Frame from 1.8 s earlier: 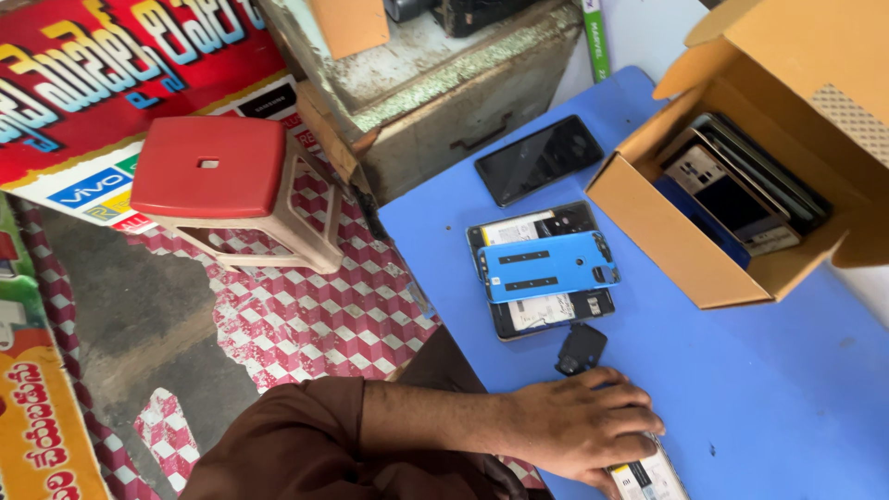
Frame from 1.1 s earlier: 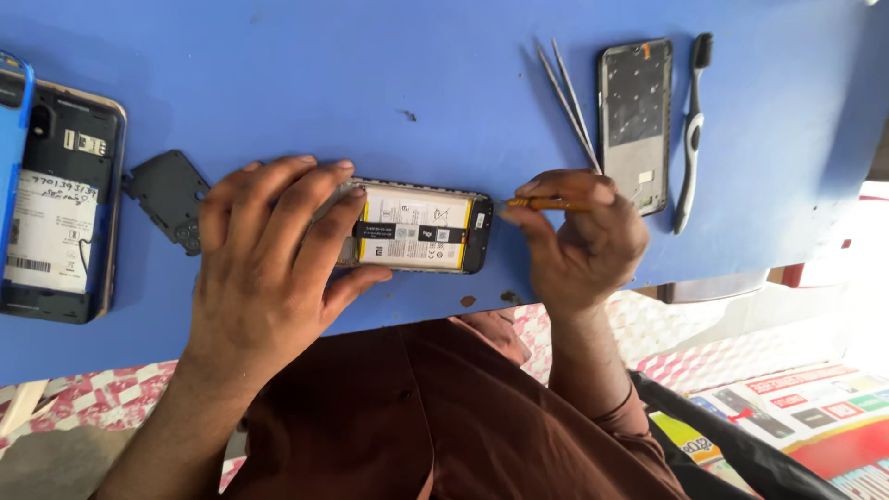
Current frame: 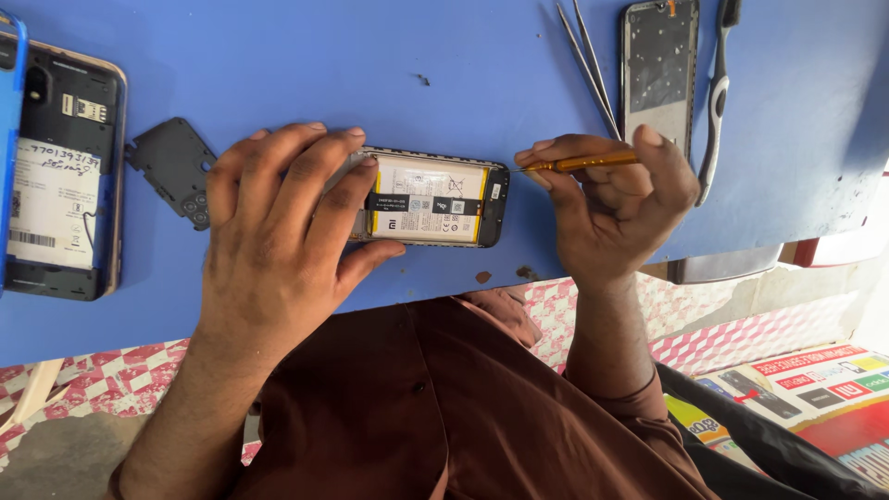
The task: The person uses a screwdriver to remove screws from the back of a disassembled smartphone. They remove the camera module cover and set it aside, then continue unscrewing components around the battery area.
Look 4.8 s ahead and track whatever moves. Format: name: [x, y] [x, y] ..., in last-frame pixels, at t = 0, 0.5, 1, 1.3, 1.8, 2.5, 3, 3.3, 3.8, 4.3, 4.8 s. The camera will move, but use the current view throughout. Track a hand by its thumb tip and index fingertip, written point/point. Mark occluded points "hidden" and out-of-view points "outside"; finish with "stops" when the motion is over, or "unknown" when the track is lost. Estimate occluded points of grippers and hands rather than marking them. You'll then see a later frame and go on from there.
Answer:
gold precision screwdriver: [586, 161] [593, 161] [598, 162] [600, 162] [583, 182] [608, 169] [617, 157] [644, 147] [619, 162] [626, 172] [623, 170]
left hand: [404, 257]/[361, 174] [403, 256]/[359, 173] [401, 260]/[356, 183] [400, 259]/[347, 161] [221, 206]/[140, 148] [169, 240]/[110, 166] [213, 238]/[171, 173] [228, 241]/[192, 181] [238, 240]/[206, 189] [241, 234]/[211, 188] [240, 226]/[215, 184]
right hand: [556, 168]/[658, 136] [555, 162]/[668, 137] [557, 155]/[672, 139] [560, 156]/[679, 140] [538, 174]/[663, 181] [558, 169]/[684, 159] [564, 169]/[680, 135] [592, 154]/[672, 118] [568, 167]/[590, 145] [578, 171]/[714, 150] [576, 166]/[743, 152]

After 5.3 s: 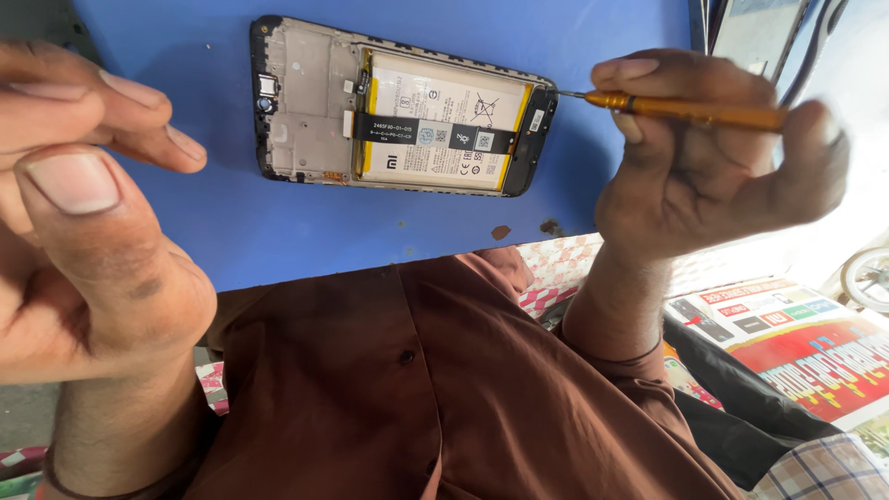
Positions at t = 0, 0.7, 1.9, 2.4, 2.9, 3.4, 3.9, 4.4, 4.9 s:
gold precision screwdriver: [681, 110] [691, 91] [687, 90] [694, 99] [690, 104] [675, 107] [688, 80] [730, 77] [700, 82]
left hand: [145, 142]/[99, 75] [146, 151]/[114, 92] [162, 139]/[148, 103] [173, 137]/[155, 102] [173, 135]/[152, 103] [172, 128]/[150, 99] [263, 168]/[161, 69] [393, 185]/[315, 34] [377, 185]/[318, 40]
right hand: [629, 87]/outside [620, 87]/outside [612, 100]/[841, 58] [649, 101]/[862, 86] [646, 102]/[860, 97] [609, 109]/[826, 93] [599, 96]/[837, 49] [668, 78]/outside [641, 80]/[865, 43]

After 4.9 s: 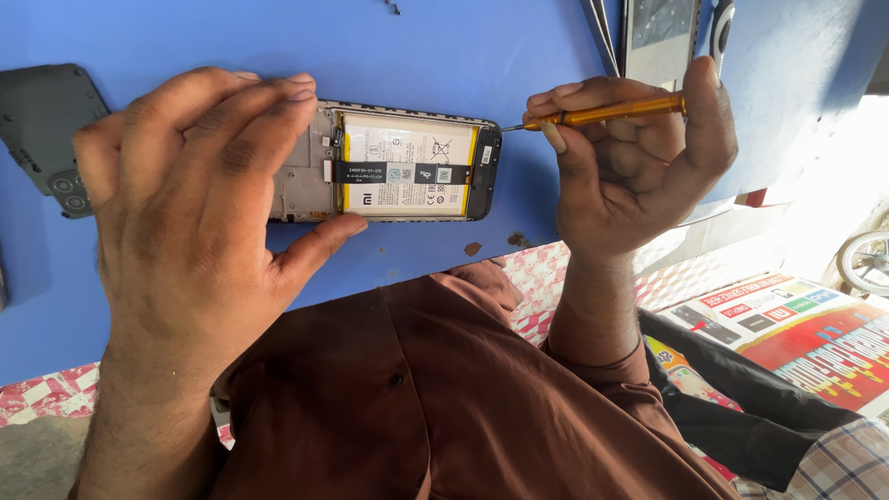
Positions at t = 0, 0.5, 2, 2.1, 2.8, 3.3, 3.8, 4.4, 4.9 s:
gold precision screwdriver: [604, 112] [602, 121] [646, 46] [644, 34] [592, 8] outside [562, 11] [637, 128] [622, 155]
left hand: [357, 225]/[294, 116] [351, 227]/[291, 122] [360, 195]/[308, 101] [368, 159]/[339, 84] [448, 56]/[426, 36] [373, 10]/[365, 21] [323, 40]/outside [367, 72]/[358, 2] [396, 245]/[349, 102]
right hand: [563, 115]/[708, 72] [559, 118]/[703, 83] [598, 45]/[811, 3] [593, 33]/outside [544, 13]/outside outside [548, 12]/outside [613, 121]/[750, 93] [585, 153]/[731, 138]

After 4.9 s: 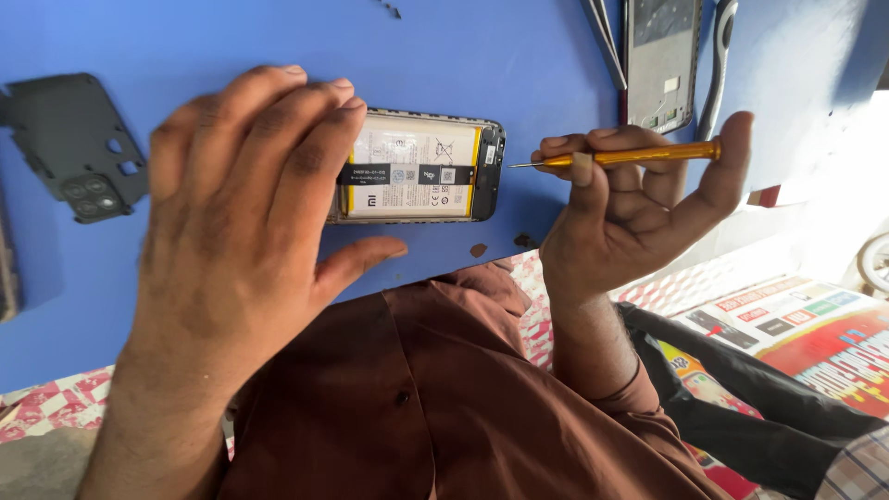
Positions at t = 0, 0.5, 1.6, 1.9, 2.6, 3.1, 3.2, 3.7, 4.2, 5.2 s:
gold precision screwdriver: [628, 156] [642, 179] [587, 240] [586, 233] [584, 216] [578, 207] [582, 202] [585, 225] [570, 220] [568, 221]
left hand: [401, 251]/[352, 109] [381, 249]/[342, 134] [370, 246]/[321, 137] [382, 251]/[335, 134] [388, 259]/[341, 135] [386, 251]/[341, 138] [384, 247]/[341, 137] [386, 252]/[340, 138] [384, 247]/[341, 138] [386, 244]/[345, 137]
right hand: [589, 154]/[739, 136] [604, 170]/[779, 169] [552, 229]/[695, 253] [553, 223]/[690, 246] [549, 212]/[674, 215] [535, 208]/[671, 180] [536, 202]/[672, 190] [563, 213]/[657, 214] [533, 214]/[629, 215] [544, 231]/[611, 229]

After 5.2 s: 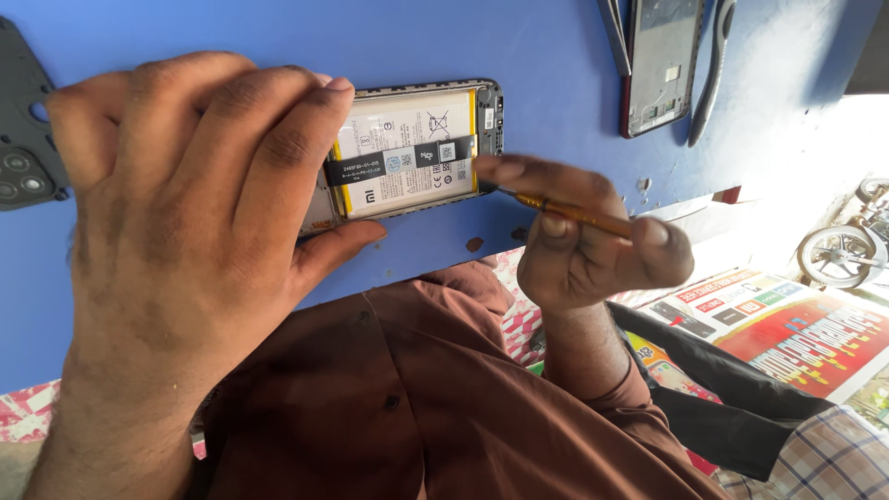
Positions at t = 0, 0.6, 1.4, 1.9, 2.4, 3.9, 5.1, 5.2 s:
gold precision screwdriver: [572, 212] [572, 196] [554, 153] [559, 155] [570, 142] [592, 200] [603, 161] [600, 161]
opened smartphone with exposed Mi battery: [372, 156] [367, 149] [354, 135] [350, 123] [357, 134] [365, 146] stops
left hand: [367, 235]/[324, 109] [371, 235]/[325, 95] [351, 206]/[301, 74] [348, 189]/[303, 60] [357, 202]/[314, 60] [356, 231]/[309, 100] [375, 225]/[327, 96] [374, 221]/[330, 94]
right hand: [544, 223]/[621, 221] [515, 210]/[651, 182] [496, 166]/[631, 118] [491, 170]/[627, 135] [502, 144]/[651, 102] [544, 215]/[681, 199] [558, 162]/[702, 136] [556, 160]/[701, 134]

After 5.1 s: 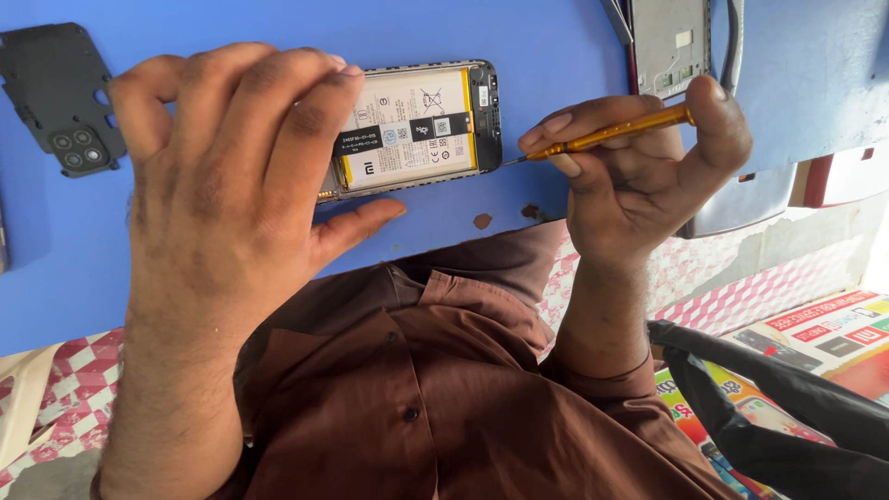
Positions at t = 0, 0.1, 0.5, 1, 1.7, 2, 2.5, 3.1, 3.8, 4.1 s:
gold precision screwdriver: [608, 133] [606, 134] [597, 135] [595, 144] [560, 177] [565, 175] [574, 164] [611, 154] [664, 45] outside
left hand: [393, 216]/[336, 90] [391, 211]/[338, 88] [383, 210]/[333, 92] [387, 211]/[338, 91] [393, 204]/[344, 77] [401, 203]/[343, 80] [402, 199]/[347, 72] [401, 203]/[342, 85] [421, 165]/[384, 63] [476, 74]/outside
right hand: [567, 143]/[704, 89] [565, 143]/[703, 88] [558, 141]/[688, 86] [558, 149]/[687, 107] [536, 173]/[620, 160] [533, 173]/[644, 165] [525, 173]/[649, 145] [563, 151]/[721, 131] [599, 59]/[823, 8] outside

